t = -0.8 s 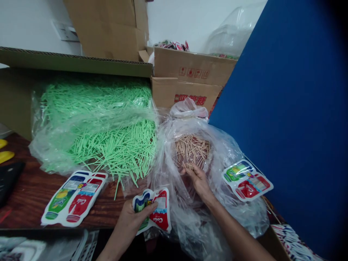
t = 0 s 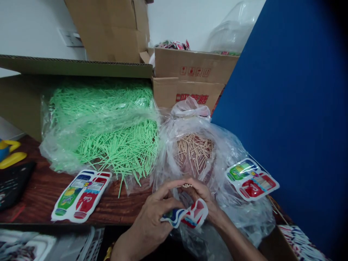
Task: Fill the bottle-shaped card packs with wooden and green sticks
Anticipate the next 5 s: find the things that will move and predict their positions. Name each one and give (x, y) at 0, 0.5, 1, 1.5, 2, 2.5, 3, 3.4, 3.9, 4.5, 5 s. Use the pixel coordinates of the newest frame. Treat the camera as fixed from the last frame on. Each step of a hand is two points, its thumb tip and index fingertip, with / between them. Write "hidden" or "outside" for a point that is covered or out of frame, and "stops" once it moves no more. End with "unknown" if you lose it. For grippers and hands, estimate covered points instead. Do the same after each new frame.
bottle-shaped cola card pack: (185, 215) (184, 214) (183, 212) (168, 208) (164, 209) (165, 209) (162, 208) (166, 212) (164, 205) (162, 196) (160, 192)
bunch of wooden sticks: (187, 186) (186, 187) (184, 184) hidden hidden hidden (187, 172) (184, 181) (176, 186) hidden hidden
left hand: (179, 213)/(189, 216) (175, 214)/(187, 214) (176, 211)/(185, 211) (170, 205)/(169, 213) (167, 204)/(164, 213) (166, 206)/(163, 214) (165, 203)/(163, 206) (171, 208)/(172, 196) (169, 202)/(170, 198) (163, 190)/(164, 188) (161, 189)/(163, 189)
right hand: (184, 187)/(178, 190) (182, 189)/(178, 194) (182, 190)/(177, 191) (196, 162)/(194, 162) (196, 163)/(197, 163) (198, 161)/(198, 163) (190, 169)/(188, 169) (186, 176)/(185, 175) (173, 188)/(169, 183) (174, 193)/(176, 193) (177, 185)/(173, 183)

